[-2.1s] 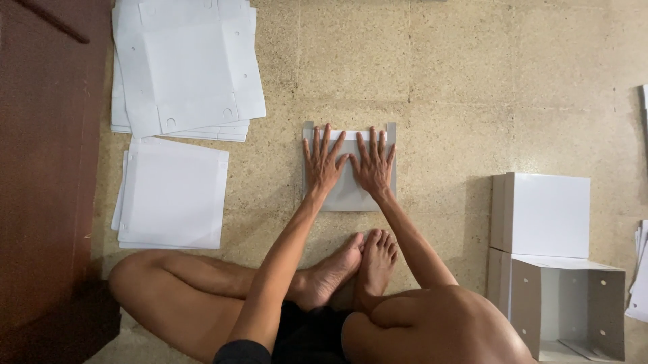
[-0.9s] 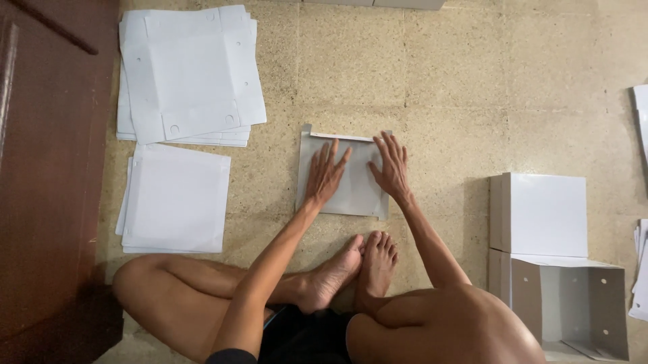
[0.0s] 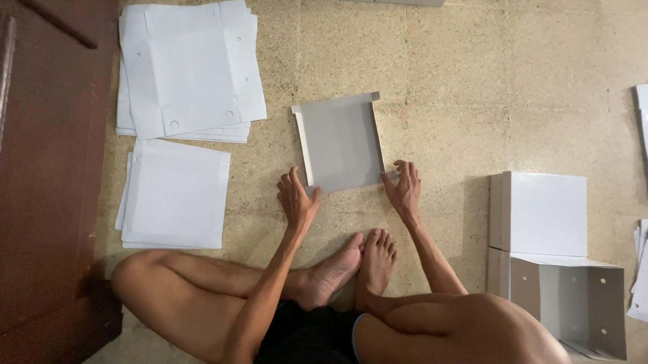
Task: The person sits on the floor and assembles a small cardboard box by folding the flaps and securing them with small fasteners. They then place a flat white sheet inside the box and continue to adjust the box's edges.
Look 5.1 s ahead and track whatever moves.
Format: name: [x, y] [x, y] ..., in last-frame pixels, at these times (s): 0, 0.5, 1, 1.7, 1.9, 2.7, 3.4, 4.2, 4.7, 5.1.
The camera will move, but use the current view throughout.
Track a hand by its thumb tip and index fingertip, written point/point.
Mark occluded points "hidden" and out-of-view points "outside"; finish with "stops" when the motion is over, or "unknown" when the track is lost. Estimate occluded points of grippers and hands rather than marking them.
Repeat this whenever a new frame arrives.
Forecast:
left hand: [319, 188]/[298, 167] [310, 183]/[309, 168] [308, 187]/[292, 174] [317, 191]/[315, 184] [314, 189]/[314, 184] [315, 174]/[314, 176] [326, 177]/[334, 172] [339, 192]/[340, 171] [343, 195]/[342, 172] [343, 195]/[341, 172]
right hand: [382, 174]/[394, 166] [390, 170]/[389, 165] [383, 178]/[396, 169] [379, 188]/[378, 182] [378, 188]/[380, 182] [381, 177]/[380, 177] [374, 168]/[371, 168] [359, 185]/[353, 175] [350, 193]/[354, 175] [348, 196]/[357, 172]

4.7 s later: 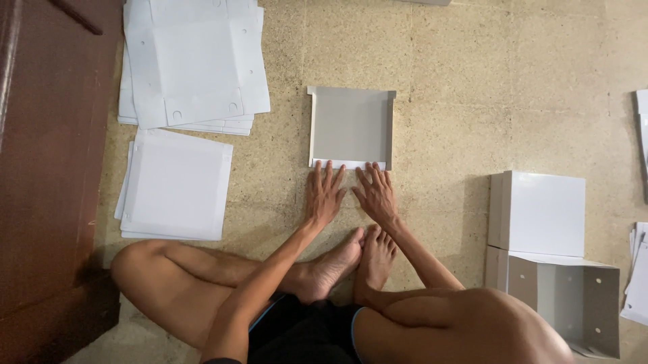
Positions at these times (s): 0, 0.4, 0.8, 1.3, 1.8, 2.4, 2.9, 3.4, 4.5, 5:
shallow grey cardboard box lid: [350, 128] [350, 127] [350, 128] [350, 131] [348, 147] [346, 151] [344, 149] [345, 151] [343, 158] [344, 156]
left hand: [345, 190]/[345, 167] [346, 191]/[344, 168] [346, 190]/[345, 167] [343, 193]/[347, 168] [336, 208]/[342, 185] [311, 135]/[291, 122] [307, 123]/[306, 110] [310, 116]/[311, 115] [319, 124]/[319, 127] [334, 146]/[334, 125]
right hand: [352, 188]/[357, 171] [350, 192]/[360, 168] [346, 189]/[351, 167] [344, 191]/[347, 169] [344, 207]/[346, 188] [387, 137]/[398, 128] [384, 127]/[384, 113] [380, 120]/[379, 117] [376, 130]/[373, 125] [347, 150]/[349, 129]

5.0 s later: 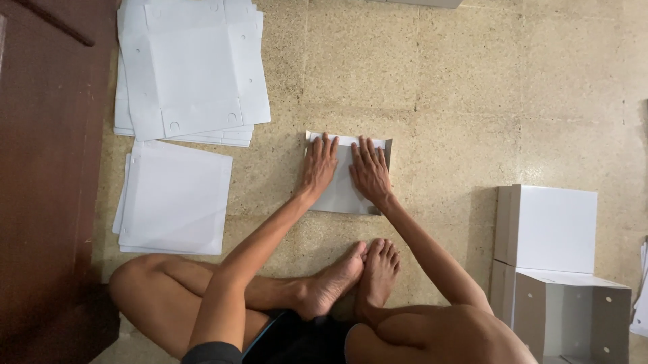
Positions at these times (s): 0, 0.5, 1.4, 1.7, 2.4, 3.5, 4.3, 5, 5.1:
shallow grey cardboard box lid: [346, 173] [348, 174] [345, 175] [345, 174] [349, 173] [350, 175] [350, 178] [361, 193] [358, 193]
left hand: [336, 162]/[336, 141] [340, 166]/[335, 141] [312, 139]/[309, 133] [308, 139]/[306, 136] [314, 209]/[302, 195] [310, 206]/[308, 191] [311, 210]/[306, 195] [317, 222]/[316, 217] [318, 223]/[317, 219]
right hand: [350, 166]/[352, 144] [350, 167]/[361, 143] [381, 144]/[386, 139] [387, 146]/[388, 139] [379, 210]/[387, 198] [382, 210]/[386, 203] [380, 206]/[393, 193] [319, 226]/[322, 221] [320, 227]/[321, 223]

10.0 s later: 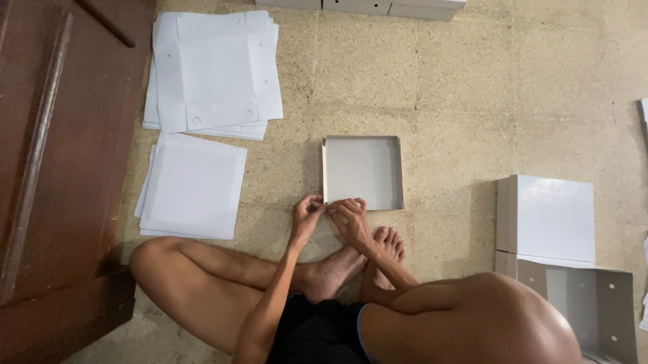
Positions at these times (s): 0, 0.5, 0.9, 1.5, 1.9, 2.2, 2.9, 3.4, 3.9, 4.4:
shallow grey cardboard box lid: [362, 173] [363, 173] [361, 171] [350, 171] [348, 168] [341, 167] [316, 177] [315, 174] [308, 168] [309, 166]
left hand: [327, 205]/[323, 199] [330, 207]/[327, 201] [329, 210]/[328, 204] [325, 214]/[325, 205] [327, 214]/[328, 214] [332, 217]/[330, 216] [352, 215]/[351, 205] [352, 214]/[350, 206] [349, 208]/[345, 197] [349, 204]/[344, 193]
right hand: [331, 212]/[328, 208] [330, 215]/[331, 209] [329, 215]/[332, 209] [394, 201]/[386, 203] [390, 198]/[386, 198] [391, 188]/[384, 189] [353, 210]/[353, 202] [351, 210]/[351, 203] [349, 203]/[347, 195] [349, 198]/[350, 189]

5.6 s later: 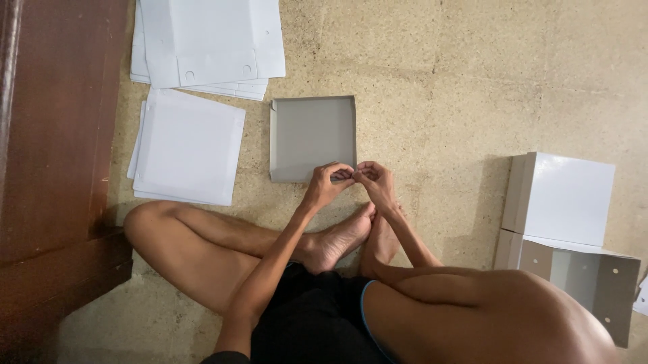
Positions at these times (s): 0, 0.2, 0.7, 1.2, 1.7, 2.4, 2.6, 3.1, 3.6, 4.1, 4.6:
shallow grey cardboard box lid: [313, 140] [313, 141] [315, 141] [315, 143] [312, 144] [350, 145] [360, 146] [369, 144] [367, 139] [345, 141] [329, 153]
left hand: [358, 180]/[354, 173] [356, 179]/[354, 174] [353, 175]/[355, 171] [355, 179]/[358, 171] [349, 179]/[352, 172] [344, 194]/[346, 191] [331, 186]/[334, 186] [327, 181]/[327, 179] [331, 174]/[326, 177] [340, 170]/[340, 151] [358, 204]/[351, 184]
right hand: [352, 175]/[356, 168] [352, 177]/[357, 168] [353, 174]/[357, 168] [355, 177]/[357, 171] [352, 181]/[353, 175] [380, 180]/[376, 169] [398, 182]/[392, 168] [394, 192]/[391, 190] [396, 185]/[392, 182] [381, 171]/[375, 162] [386, 173]/[383, 164]

